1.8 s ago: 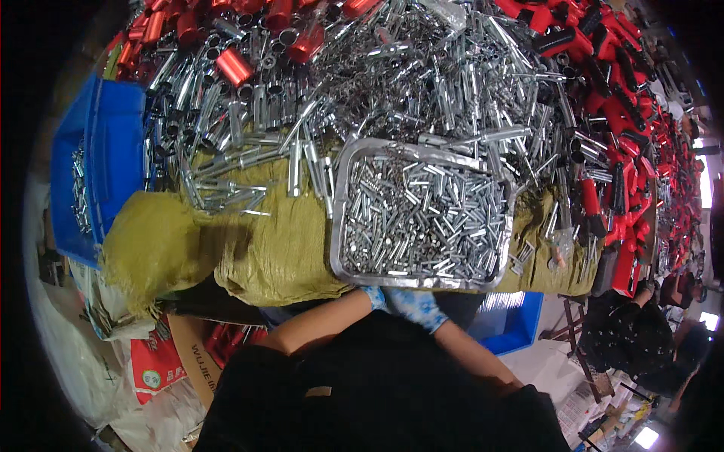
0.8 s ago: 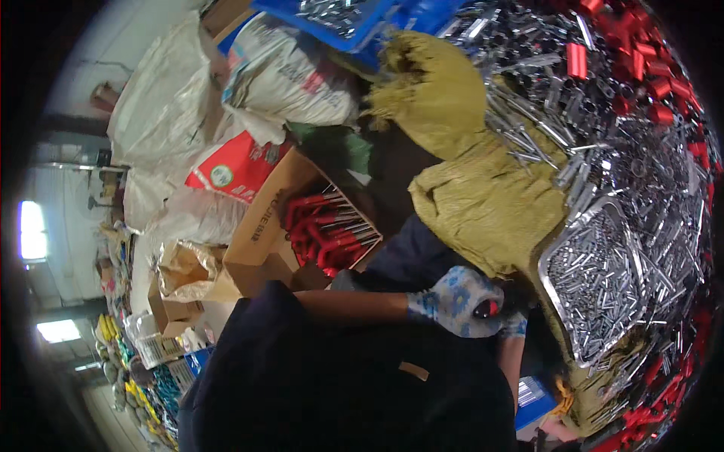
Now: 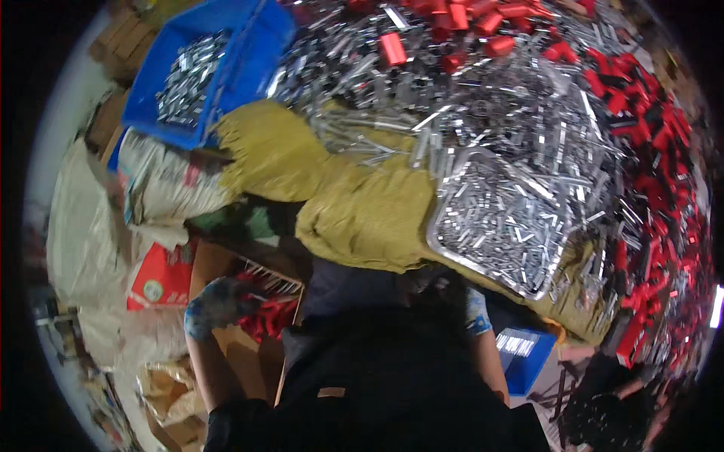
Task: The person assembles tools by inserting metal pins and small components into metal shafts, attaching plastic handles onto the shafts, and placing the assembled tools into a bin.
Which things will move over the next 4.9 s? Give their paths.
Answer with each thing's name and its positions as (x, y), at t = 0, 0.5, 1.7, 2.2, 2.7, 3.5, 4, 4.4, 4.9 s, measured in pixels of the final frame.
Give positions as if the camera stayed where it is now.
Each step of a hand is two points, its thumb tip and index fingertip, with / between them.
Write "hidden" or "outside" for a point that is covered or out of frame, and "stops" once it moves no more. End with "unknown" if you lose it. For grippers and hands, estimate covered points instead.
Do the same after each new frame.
left hand: (262, 302)/(265, 292) (533, 174)/(533, 168) (504, 29)/(497, 28) (480, 27)/(475, 25) (386, 31)/(389, 15) (467, 224)/(479, 198) (474, 232)/(469, 202) (498, 232)/(508, 182) (498, 219)/(494, 214)
right hand: (449, 281)/(454, 268) (481, 318)/(472, 304) (549, 258)/(551, 253) (553, 264)/(554, 258) (544, 250)/(549, 241) (557, 251)/(546, 234) (524, 247)/(499, 239) (511, 269)/(509, 246) (587, 228)/(595, 227)

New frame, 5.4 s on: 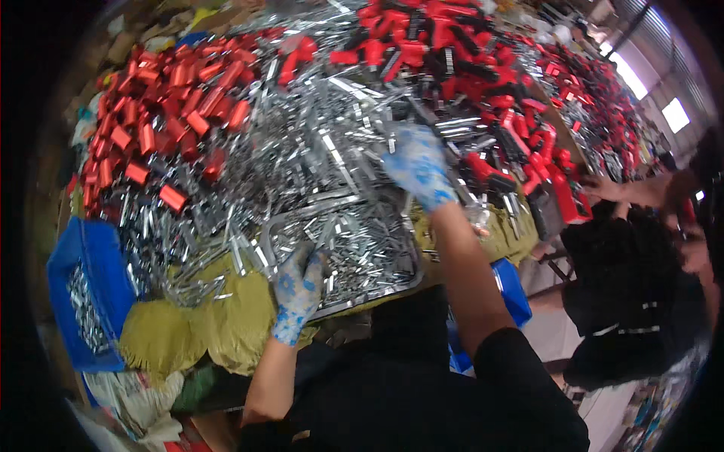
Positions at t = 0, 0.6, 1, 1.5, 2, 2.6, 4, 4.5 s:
slotted metal shaft: (316, 255) (295, 260) (297, 254) (306, 189) (338, 192) (336, 171) (337, 266) (319, 271)
left hand: (314, 255)/(319, 259) (306, 252)/(312, 256) (307, 254)/(308, 253) (325, 205)/(317, 205) (325, 174)/(323, 166) (340, 152)/(338, 149) (352, 290)/(338, 277) (321, 274)/(306, 274)
right hand: (382, 150)/(393, 136) (378, 127)/(386, 121) (379, 119)/(382, 120) (394, 147)/(395, 139) (366, 220)/(381, 188) (380, 186)/(383, 164) (444, 308)/(434, 306) (442, 306)/(448, 305)

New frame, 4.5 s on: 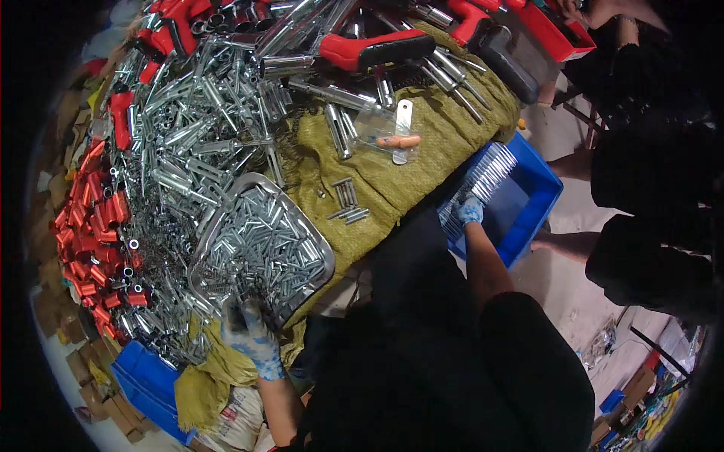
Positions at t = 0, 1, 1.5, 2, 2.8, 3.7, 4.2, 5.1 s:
slotted metal shaft: (249, 292) (268, 304) (246, 337) (248, 334) (252, 313) (270, 278) (271, 271) (254, 311)
steel plunger pin: (455, 203) (301, 278) (279, 254) (260, 286) (255, 279) hidden hidden hidden
left hand: (246, 300)/(245, 297) (277, 326)/(264, 311) (249, 352)/(247, 342) (255, 346)/(240, 334) (257, 333)/(247, 310) (275, 299)/(273, 273) (279, 293)/(273, 273) (255, 335)/(255, 316)
right hand: (456, 203)/(463, 199) (301, 265)/(306, 253) (271, 230)/(280, 217) (252, 279)/(260, 269) (251, 265)/(257, 253) (132, 292)/(114, 272) (134, 137)/(133, 112) (282, 244)/(289, 220)

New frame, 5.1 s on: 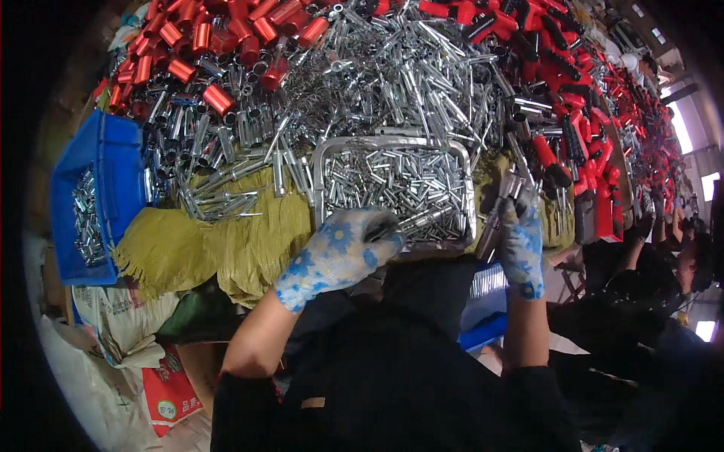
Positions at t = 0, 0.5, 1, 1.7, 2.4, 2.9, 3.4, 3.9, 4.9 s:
slotted metal shaft: (414, 223) (414, 255) (403, 252) (362, 214) (407, 245) (324, 179) (318, 171) (321, 177) (303, 164)
steel plunger pin: hidden hidden hidden (430, 221) (437, 255) hidden hidden hidden hidden
wide chrome sleeve tube: (498, 217) (475, 235) (471, 246) (445, 278) (438, 306) (432, 254) (423, 198) stops
left hand: (396, 240)/(387, 228) (396, 280)/(393, 262) (373, 283)/(380, 267) (343, 230)/(327, 210) (411, 271)/(396, 255) (336, 207)/(327, 195) (324, 194)/(336, 192) (322, 195)/(333, 205) (305, 194)/(314, 188)
right hand: (495, 203)/(492, 196) (505, 217)/(497, 213) (493, 215)/(487, 212) (472, 227)/(457, 227) (457, 252)/(447, 255) (423, 173)/(434, 168) (480, 279)/(482, 277) (462, 301)/(457, 301) (464, 297)/(458, 294)

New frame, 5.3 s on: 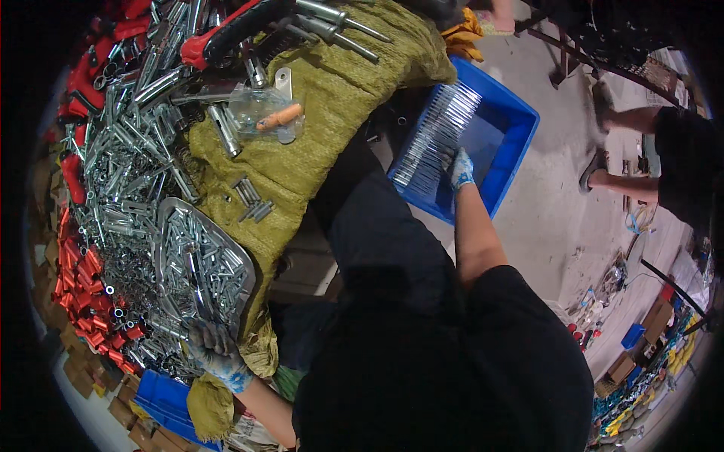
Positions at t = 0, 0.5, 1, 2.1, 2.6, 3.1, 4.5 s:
slotted metal shaft: (170, 328) (173, 328) (175, 327) (187, 322) (188, 320) (187, 319) (189, 347)
clear plastic bag with orange piece: (267, 113) (267, 113) (267, 113) (267, 113) (278, 49) outside hidden
left hand: (190, 334)/(192, 320) (191, 332)/(191, 317) (191, 331)/(192, 317) (204, 325)/(200, 313) (208, 323)/(203, 314) (208, 323)/(203, 313) (199, 350)/(200, 340)
right hand: (460, 146)/(451, 146) (466, 145)/(458, 145) (467, 140)/(457, 141) (324, 167)/(322, 148) (301, 65)/(325, 55) unknown

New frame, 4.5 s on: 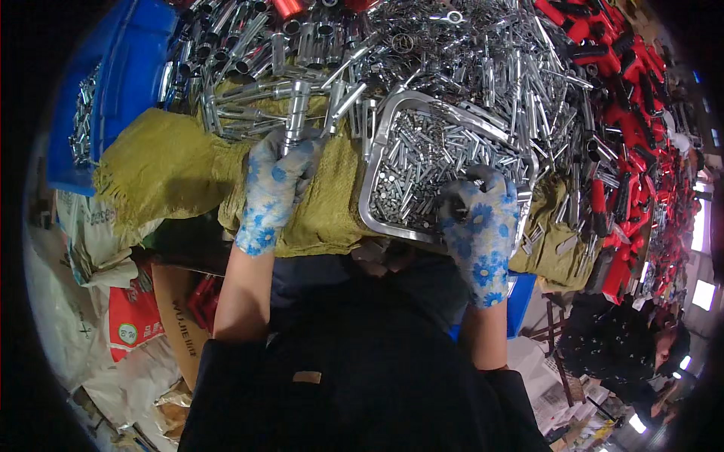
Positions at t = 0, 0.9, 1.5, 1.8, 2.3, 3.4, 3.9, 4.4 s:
slotted metal shaft: (295, 116) (369, 163) (428, 213) (430, 194) (430, 193) (436, 221) (456, 224) (461, 236)
steel plunger pin: hidden hidden (487, 189) (480, 200) (482, 214) (526, 211) (503, 212) (503, 231)
left hand: (311, 143)/(312, 138) (379, 192)/(380, 183) (418, 232)/(407, 209) (438, 229)/(429, 217) (436, 234)/(426, 221) (414, 236)/(410, 230) (427, 231)/(419, 240) (433, 243)/(421, 258)
right hand: (457, 201)/(457, 188) (453, 202)/(457, 197) (462, 215)/(464, 213) (475, 220)/(482, 193) (478, 228)/(482, 199) (539, 213)/(540, 199) (506, 214)/(499, 199) (506, 234)/(500, 215)

